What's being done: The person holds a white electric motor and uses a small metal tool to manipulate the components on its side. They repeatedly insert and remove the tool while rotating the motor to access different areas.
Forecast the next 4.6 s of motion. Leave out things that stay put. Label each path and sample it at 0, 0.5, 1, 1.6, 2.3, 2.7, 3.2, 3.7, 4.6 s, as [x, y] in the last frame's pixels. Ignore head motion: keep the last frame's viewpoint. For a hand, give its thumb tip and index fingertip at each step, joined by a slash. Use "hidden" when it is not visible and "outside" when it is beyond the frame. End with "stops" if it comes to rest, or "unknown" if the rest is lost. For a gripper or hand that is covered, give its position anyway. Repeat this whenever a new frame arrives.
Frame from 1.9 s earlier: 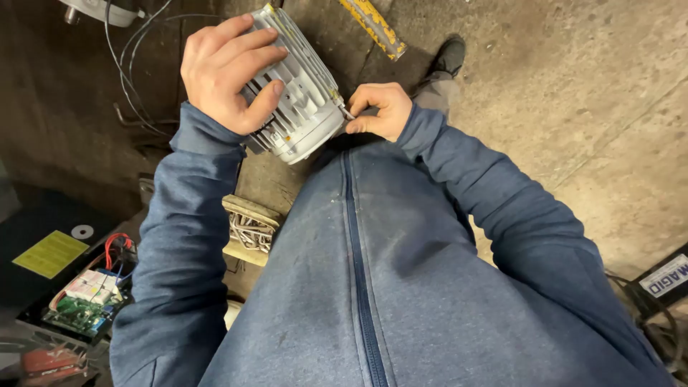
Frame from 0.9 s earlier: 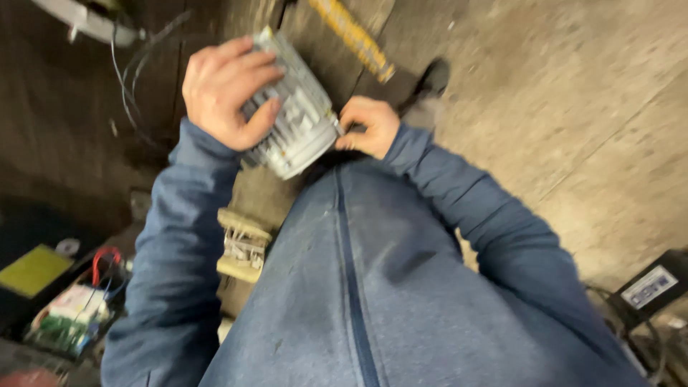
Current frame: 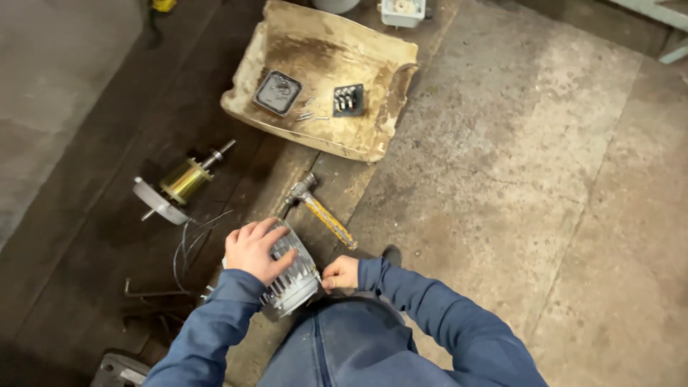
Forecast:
white finned electric motor: [282, 273] [284, 269] [275, 274] [262, 270] [267, 275] [277, 274] [279, 276] [276, 282] [274, 288]
small silver hex key: [321, 282] [318, 282] [314, 282] [314, 283] [351, 306] [382, 342] [345, 316] [312, 320] [323, 325]
left hand: [292, 252]/[283, 230] [308, 243]/[298, 226] [285, 248]/[282, 233] [251, 276]/[231, 245] [273, 278]/[218, 254] [279, 270]/[231, 253] [288, 276]/[279, 248] [277, 276]/[274, 252] [277, 282]/[270, 261]
right hand: [322, 286]/[328, 291] [330, 285]/[343, 279] [309, 305]/[308, 298] [323, 287]/[322, 283] [349, 304]/[350, 299] [391, 343]/[380, 340] [353, 309]/[351, 318] [316, 323]/[313, 322] [321, 313]/[318, 314]

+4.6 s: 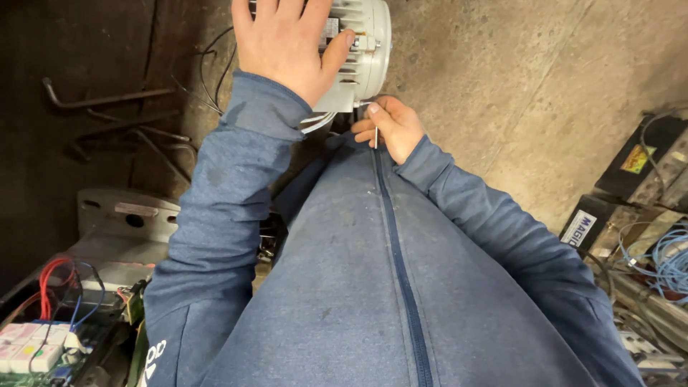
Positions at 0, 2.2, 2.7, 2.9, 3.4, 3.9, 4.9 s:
white finned electric motor: [335, 49] hidden hidden hidden [358, 33] [348, 34] [355, 38]
small silver hex key: [375, 120] [364, 88] [365, 91] [372, 86] [372, 106] [365, 74] [375, 95]
right hand: [374, 104]/[364, 110] [362, 105]/[372, 94] [366, 96]/[376, 89] [370, 91]/[377, 85] [376, 94]/[369, 100] [371, 78]/[358, 87] [379, 100]/[373, 96]

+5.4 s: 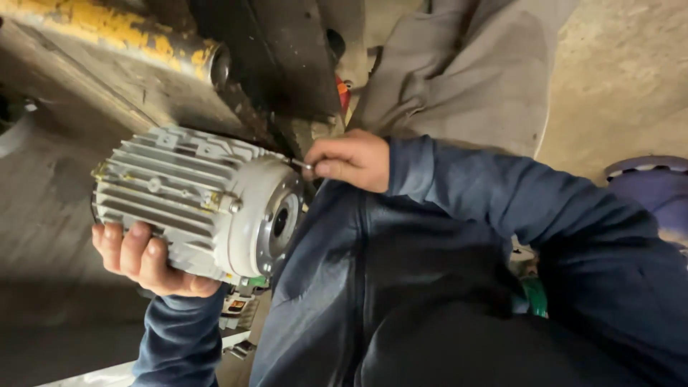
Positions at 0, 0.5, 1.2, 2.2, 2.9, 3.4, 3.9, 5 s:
white finned electric motor: [199, 204] [193, 203] [192, 201] [204, 207] [220, 202] [214, 246] [163, 242] [165, 230]
small silver hex key: [303, 166] [299, 165] [296, 160] hidden [319, 162] [332, 199] [260, 189] [257, 281]
left hand: [198, 282]/[156, 238] [200, 292]/[152, 242] [204, 289]/[152, 235] [207, 287]/[174, 243] [205, 291]/[164, 253] [196, 313]/[134, 313] [130, 312]/[47, 305] [226, 318]/[197, 329]
right hand: [319, 171]/[311, 170] [316, 168]/[307, 165] [313, 162]/[307, 162] [301, 169]/[301, 153] [323, 175]/[315, 163] [320, 198]/[325, 187] [241, 190]/[264, 179] [263, 303]/[265, 274]

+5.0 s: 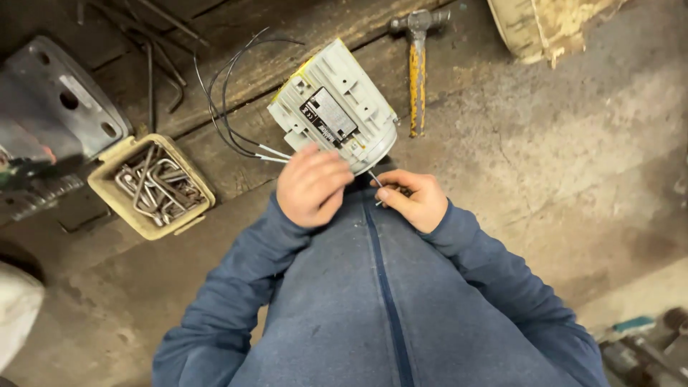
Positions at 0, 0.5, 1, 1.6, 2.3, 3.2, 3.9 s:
small silver hex key: [377, 182] [380, 185] [391, 158] [383, 165] [384, 164] [386, 163] [388, 174]
left hand: [342, 183]/[350, 171] [373, 178]/[384, 173] [393, 164]/[404, 155] [385, 168]/[399, 160] [385, 175]/[390, 172] [369, 178]/[369, 184] [367, 182]/[373, 195]
right hand: [383, 192]/[377, 182] [385, 194]/[378, 190] [405, 169]/[400, 180] [395, 177]/[393, 187] [390, 185]/[399, 181] [391, 174]/[401, 171] [383, 169]/[393, 168]

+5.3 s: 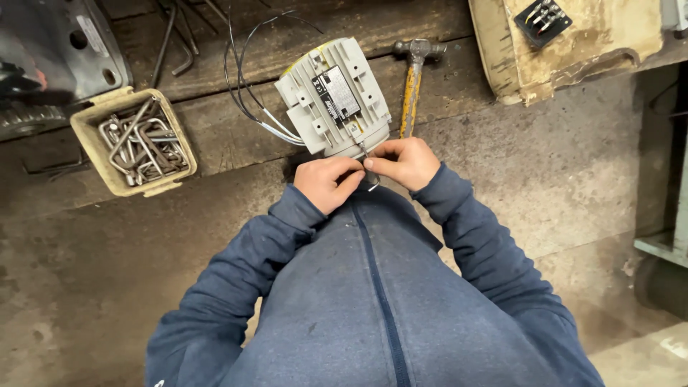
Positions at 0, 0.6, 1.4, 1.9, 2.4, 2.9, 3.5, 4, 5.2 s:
left hand: [360, 175]/[360, 168] [354, 180]/[355, 174] [354, 180]/[355, 174] [353, 180]/[355, 174] [353, 182]/[353, 176] [352, 183]/[353, 177] [353, 187]/[354, 181] [354, 189]/[355, 183] [307, 156]/[312, 159]
right hand: [370, 163]/[370, 160] [364, 168]/[380, 171] [369, 168]/[369, 169] [369, 171]/[371, 172] [367, 172]/[371, 173] [367, 170]/[372, 171] [370, 165]/[370, 167] [370, 163]/[361, 163] [364, 167]/[378, 150]

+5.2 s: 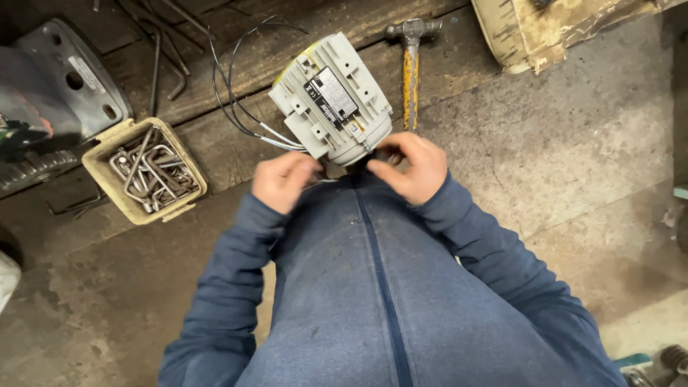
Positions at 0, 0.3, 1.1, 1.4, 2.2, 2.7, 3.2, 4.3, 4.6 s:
small silver bolt: [368, 149] [368, 144] [341, 185] [327, 168] [363, 134] hidden hidden [357, 116] [356, 117]
left hand: [311, 164]/[317, 166] [261, 142]/[251, 144] [302, 197]/[301, 185] [325, 175]/[314, 172] [360, 152]/[357, 147] [342, 154]/[341, 146] [339, 157]/[339, 150] [355, 127]/[348, 123] [346, 134]/[342, 121]
right hand: [369, 168]/[381, 149] [359, 146]/[373, 137] [343, 190]/[353, 183] [336, 177]/[342, 168] [372, 128]/[361, 121] [358, 118]/[349, 108] [355, 120]/[347, 110] [365, 113]/[362, 106] [365, 116]/[361, 106]

